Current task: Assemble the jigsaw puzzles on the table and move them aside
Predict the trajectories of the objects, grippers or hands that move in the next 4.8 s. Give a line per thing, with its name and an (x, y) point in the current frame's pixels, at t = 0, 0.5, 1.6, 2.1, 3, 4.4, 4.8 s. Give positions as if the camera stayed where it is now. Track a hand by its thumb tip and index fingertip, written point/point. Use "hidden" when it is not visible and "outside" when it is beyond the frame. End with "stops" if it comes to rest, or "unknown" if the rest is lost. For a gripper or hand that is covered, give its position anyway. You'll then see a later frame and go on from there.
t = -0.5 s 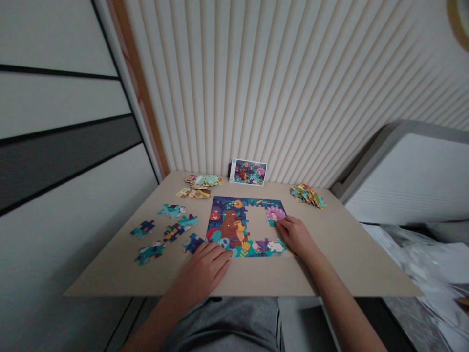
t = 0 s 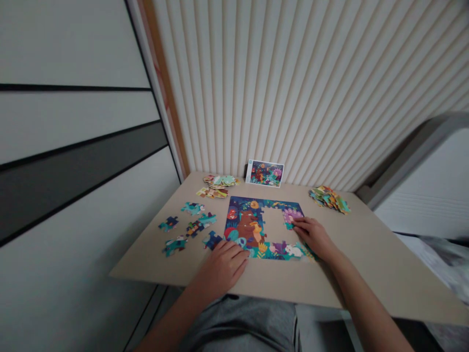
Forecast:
dark blue and teal puzzle piece: (169, 224) (169, 224) (169, 224) (169, 224) (169, 224) (276, 214) (279, 214)
left hand: (246, 262)/(250, 257) (242, 258)/(249, 255) (247, 262)/(254, 250) (248, 265)/(255, 255) (169, 230)/(169, 217) (275, 212)/(276, 210) (279, 221)/(282, 223)
right hand: (296, 228)/(290, 224) (299, 227)/(297, 222) (306, 231)/(301, 222) (309, 230)/(304, 223) stops

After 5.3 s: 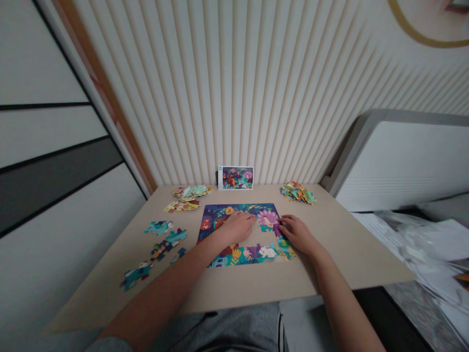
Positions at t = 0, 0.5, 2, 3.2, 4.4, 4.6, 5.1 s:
teal puzzle piece with white rabbit: (163, 228) (163, 228) (163, 228) (170, 228) (176, 237) (178, 241) (187, 240)
left hand: (250, 226)/(256, 222) (260, 236)/(262, 226) (211, 264)/(217, 250) (174, 232)/(169, 223) (176, 228)/(177, 233) (179, 235)/(177, 242) (189, 233)/(192, 237)

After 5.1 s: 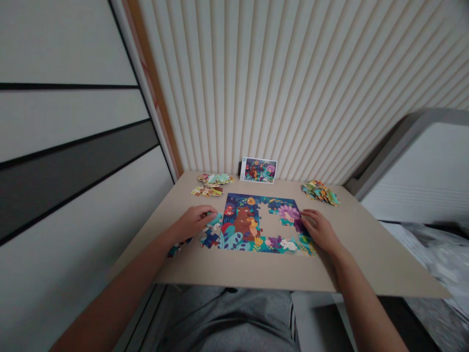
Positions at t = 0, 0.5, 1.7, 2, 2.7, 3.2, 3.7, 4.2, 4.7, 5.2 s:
teal puzzle piece with white rabbit: (215, 222) (263, 248) (291, 231) (290, 230) (290, 230) (290, 230) (295, 227) (291, 230) stops
left hand: (218, 216)/(218, 220) (268, 235)/(270, 215) (256, 262)/(262, 257) stops
right hand: (303, 219)/(298, 214) (269, 239)/(262, 230) (298, 233)/(294, 225) (296, 234)/(293, 229) (303, 246)/(285, 235) (297, 238)/(289, 230) (302, 229)/(297, 220) (293, 229)/(291, 223) (291, 231)/(288, 229) (291, 234)/(287, 229)

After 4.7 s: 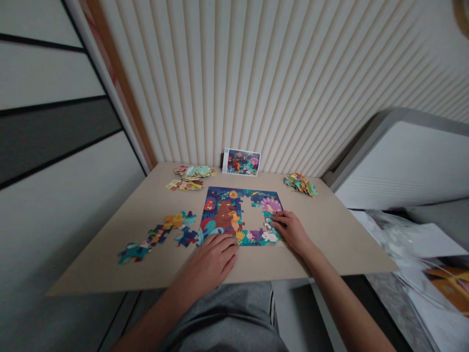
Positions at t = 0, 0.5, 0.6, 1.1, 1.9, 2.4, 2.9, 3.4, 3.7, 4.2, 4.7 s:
left hand: (235, 257)/(242, 250) (236, 257)/(243, 250) (235, 257)/(243, 251) (235, 257)/(242, 251) (262, 259)/(265, 250) (273, 250)/(276, 233) (273, 250)/(276, 233) (274, 250)/(276, 235) (273, 251)/(276, 237) (270, 238)/(274, 232) (258, 232)/(270, 228)
right hand: (272, 223)/(269, 221) (272, 226)/(268, 221) (271, 225)/(269, 220) (276, 224)/(269, 220) (276, 227)/(270, 221) (278, 230)/(273, 228) (285, 231)/(278, 228) (281, 230)/(275, 227) (285, 231)/(278, 224) (281, 228)/(275, 223) (281, 221)/(272, 216)

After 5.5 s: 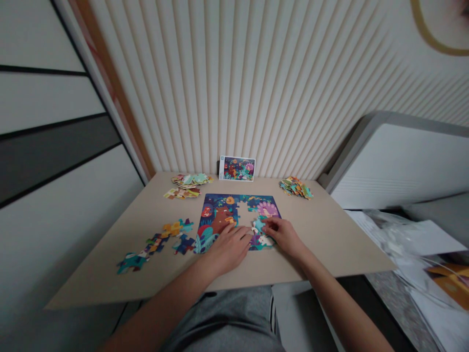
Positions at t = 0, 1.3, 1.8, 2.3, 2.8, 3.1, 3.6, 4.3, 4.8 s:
dark teal puzzle piece: (133, 262) (133, 262) (133, 263) (165, 238) (244, 223) (243, 224) stops
left hand: (249, 245)/(255, 241) (172, 263)/(178, 250) (143, 265)/(135, 252) (164, 243)/(169, 223) (243, 223)/(251, 213) (244, 226)/(248, 216) (244, 227)/(249, 218) (245, 230)/(248, 220) (247, 232)/(246, 231)
right hand: (263, 228)/(261, 224) (279, 223)/(278, 222) (277, 224)/(277, 223) stops

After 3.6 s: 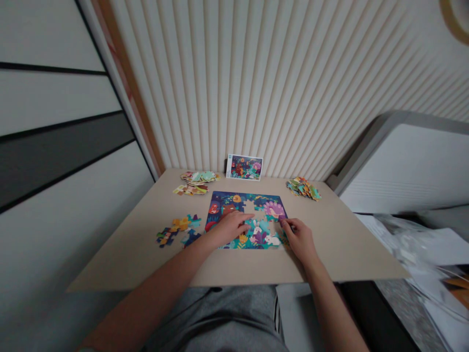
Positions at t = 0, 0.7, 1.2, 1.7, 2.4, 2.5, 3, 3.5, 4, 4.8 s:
teal puzzle piece with yellow back: (180, 224) (180, 224) (180, 224) (180, 224) (185, 225) (184, 227) (204, 216) (219, 236) (232, 255) (274, 228)
left hand: (251, 225)/(255, 217) (251, 228)/(254, 219) (253, 230)/(252, 229) (250, 242)/(253, 241) (187, 231)/(190, 218) (185, 231)/(189, 222) (201, 211)/(204, 220) (223, 234)/(224, 224) (231, 253)/(237, 241) (230, 251)/(237, 250)
right hand: (284, 222)/(280, 223) (284, 222)/(281, 223) (283, 223)/(280, 223) (283, 223)/(281, 223) (283, 224)/(281, 224) (283, 224)/(281, 224) (283, 224)/(281, 224) (283, 223)/(280, 224) (253, 246)/(247, 243) (283, 227)/(278, 223)

